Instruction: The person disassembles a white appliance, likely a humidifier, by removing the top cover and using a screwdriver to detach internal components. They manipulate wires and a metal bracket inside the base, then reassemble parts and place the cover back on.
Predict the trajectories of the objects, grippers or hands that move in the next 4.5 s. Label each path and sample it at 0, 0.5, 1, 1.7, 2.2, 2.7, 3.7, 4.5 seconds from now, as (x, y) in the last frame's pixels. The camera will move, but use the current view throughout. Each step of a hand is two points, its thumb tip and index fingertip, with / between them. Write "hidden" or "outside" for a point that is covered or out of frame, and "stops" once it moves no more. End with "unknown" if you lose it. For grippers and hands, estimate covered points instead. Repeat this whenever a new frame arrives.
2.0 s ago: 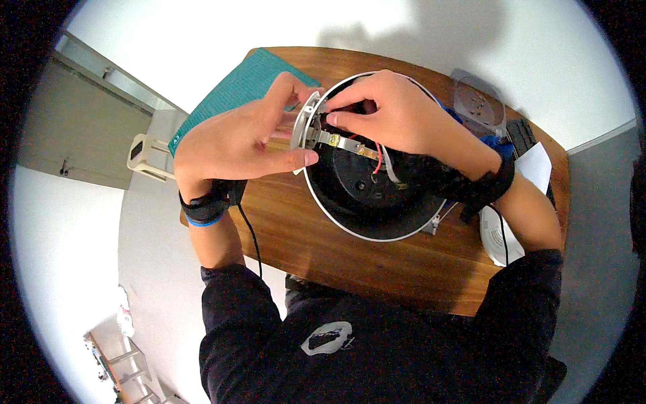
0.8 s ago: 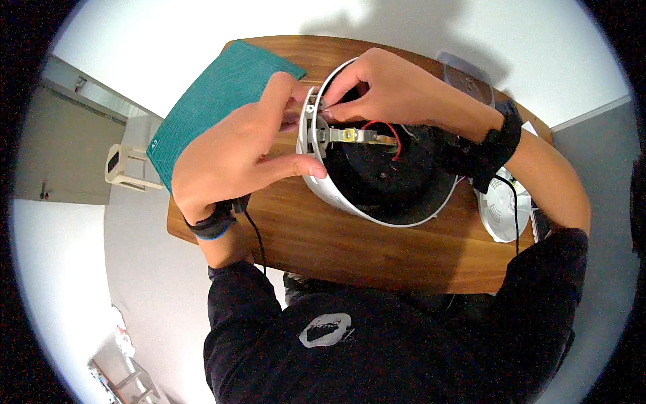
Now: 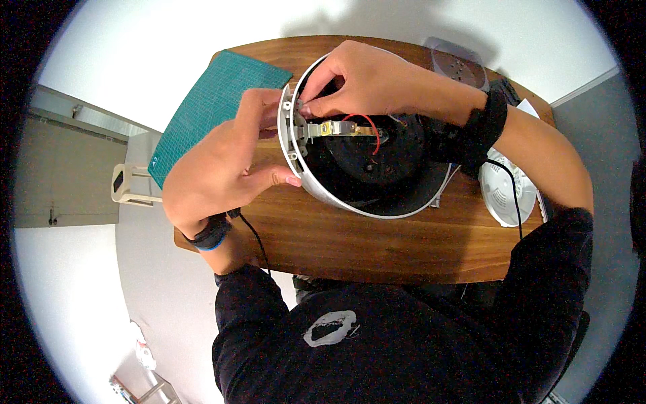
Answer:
white rice cooker body: (373, 143) (376, 147) (378, 141) (381, 141) (381, 140) (377, 141) (372, 139) (353, 130)
metal lever bracket with red wire: (331, 129) (336, 133) (334, 128) (337, 135) (336, 134) (334, 135) (326, 133) (313, 119)
left hand: (301, 182)/(290, 93) (304, 190)/(298, 83) (310, 177)/(298, 81) (299, 177)/(322, 122) (303, 172)/(316, 120) (309, 174)/(313, 122) (301, 168)/(312, 120) (287, 157)/(304, 109)
right hand: (309, 117)/(306, 113) (312, 125)/(304, 119) (311, 122)/(311, 113) (314, 122)/(316, 109) (314, 114)/(312, 108) (313, 118)/(316, 110) (311, 121)/(310, 105) (293, 110)/(294, 99)

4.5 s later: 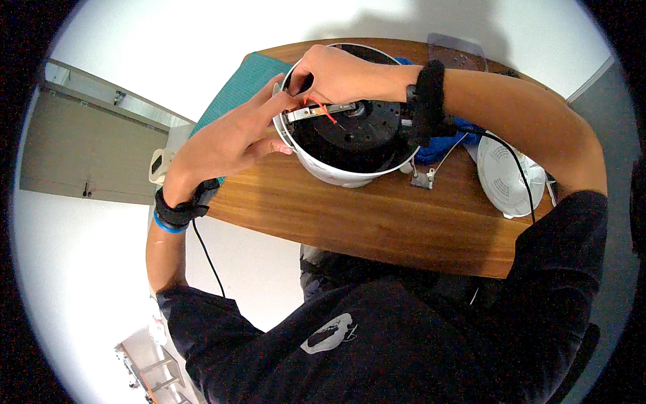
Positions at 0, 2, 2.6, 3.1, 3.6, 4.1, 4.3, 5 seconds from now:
white curved control panel: (282, 119) (285, 121) (282, 129) (282, 130) (284, 130) (284, 129) (283, 131) (266, 128)
left hand: (289, 148)/(305, 103) (295, 149)/(306, 104) (290, 157)/(301, 109) (292, 158)/(305, 109) (295, 158)/(308, 110) (293, 157)/(303, 108) (293, 158)/(303, 109) (276, 161)/(293, 118)
right hand: (296, 105)/(297, 95) (302, 109)/(303, 95) (296, 113)/(296, 100) (294, 114)/(292, 102) (295, 116)/(294, 101) (298, 112)/(295, 102) (296, 114)/(294, 105) (392, 50)/(385, 34)

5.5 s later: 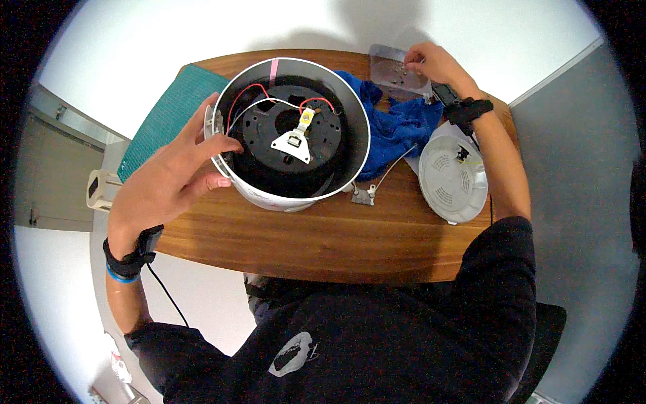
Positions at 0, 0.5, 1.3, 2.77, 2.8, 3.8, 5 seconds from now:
white rice cooker body: (293, 132) (299, 131) (315, 136) (316, 133) (317, 133) (327, 145) (334, 139)
white curved control panel: (214, 137) (220, 137) (213, 128) (232, 106) stops
metal lever bracket with red wire: (297, 137) (297, 137) (318, 139) (329, 141) (328, 141) (338, 137) (338, 144)
left hand: (226, 181)/(235, 147) (231, 183)/(234, 103) (232, 153)/(221, 80) (259, 100)/(256, 76) (257, 96)/(257, 73) (293, 139)/(313, 102) (283, 140)/(305, 102)
right hand: (406, 65)/(406, 62) (418, 69)/(419, 67) (359, 168)/(333, 128) (356, 162)/(339, 113) (355, 160)/(339, 114) (341, 160)/(337, 129) (360, 154)/(343, 106)

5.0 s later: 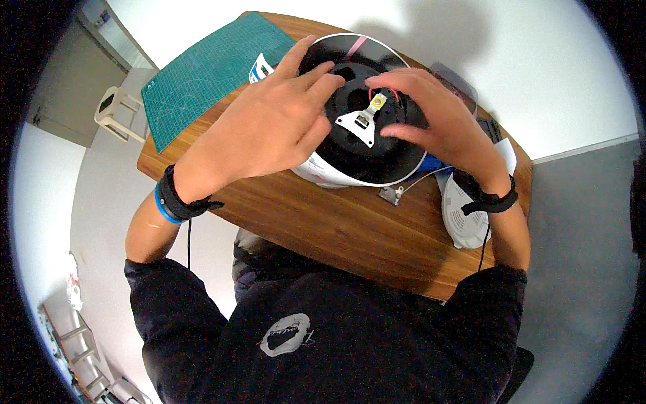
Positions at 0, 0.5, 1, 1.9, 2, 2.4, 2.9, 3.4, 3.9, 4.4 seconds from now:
white rice cooker body: (361, 113) (362, 114) (364, 121) (368, 129) (368, 130) (370, 131) (372, 132) (372, 134) (368, 136) (357, 122)
metal lever bracket with red wire: (365, 119) (382, 111) (383, 108) (384, 121) (385, 122) (385, 120) (387, 126) (387, 125) (382, 130) (381, 115)
left hand: (310, 111)/(335, 76) (310, 112)/(339, 75) (315, 115)/(345, 79) (327, 122)/(357, 86) (329, 123)/(358, 88) (330, 123)/(358, 89) (334, 126)/(361, 90) (337, 124)/(364, 89) (333, 121)/(364, 85) (310, 106)/(348, 87)
right hand: (385, 131)/(373, 81) (383, 127)/(372, 99) (387, 125)/(390, 101) (379, 133)/(402, 116) (379, 134)/(402, 118) (381, 132)/(403, 116) (379, 139)/(403, 122) (384, 136)/(397, 103) (377, 142)/(390, 110) (393, 125)/(382, 90)

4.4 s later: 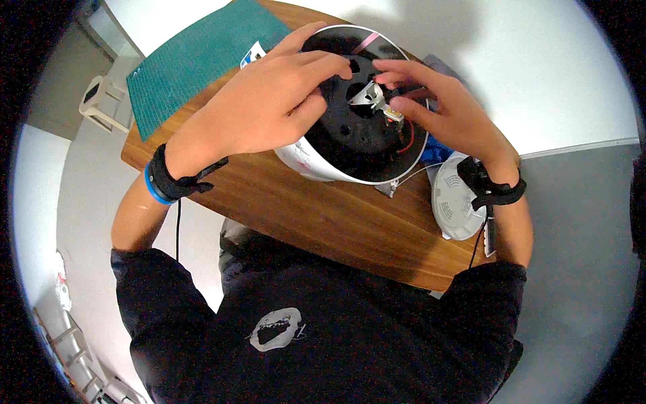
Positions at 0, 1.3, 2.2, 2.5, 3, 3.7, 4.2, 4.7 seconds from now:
white rice cooker body: (353, 107) (357, 113) (371, 109) (366, 103) (340, 100) (302, 99) (292, 103) (300, 101)
metal lever bracket with red wire: (378, 101) (374, 110) (391, 105) (384, 98) (356, 76) (300, 78) (303, 90) (302, 76)
left hand: (304, 91)/(344, 71) (333, 83)/(343, 74) (356, 83)/(369, 62) (349, 75)/(357, 58) (293, 63)/(300, 56) (274, 97)/(283, 68) (287, 88)/(281, 74) (295, 83)/(294, 66)
right hand: (391, 110)/(379, 76) (375, 133)/(368, 108) (397, 124)/(393, 99) (396, 119)/(389, 89) (414, 122)/(409, 88) (374, 167)/(378, 88) (368, 151)/(380, 55) (367, 146)/(376, 115)

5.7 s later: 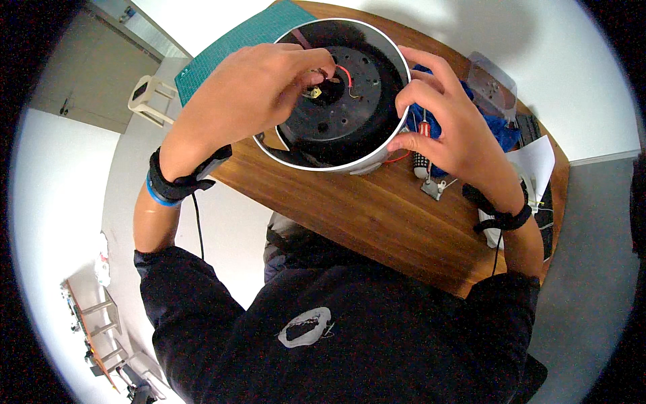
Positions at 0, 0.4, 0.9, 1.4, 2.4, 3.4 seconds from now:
metal lever bracket with red wire: (319, 85) (321, 92) (322, 87) (313, 76) (325, 88) (333, 89)
left hand: (305, 79)/(327, 68) (309, 90)/(329, 77) (326, 90)/(324, 74) (329, 93)/(325, 76) (318, 107)/(329, 81) (307, 91)/(332, 79)
right hand: (394, 142)/(406, 114) (390, 144)/(403, 116) (390, 147)/(402, 114) (385, 144)/(397, 113) (374, 144)/(382, 112) (375, 141)/(389, 107)

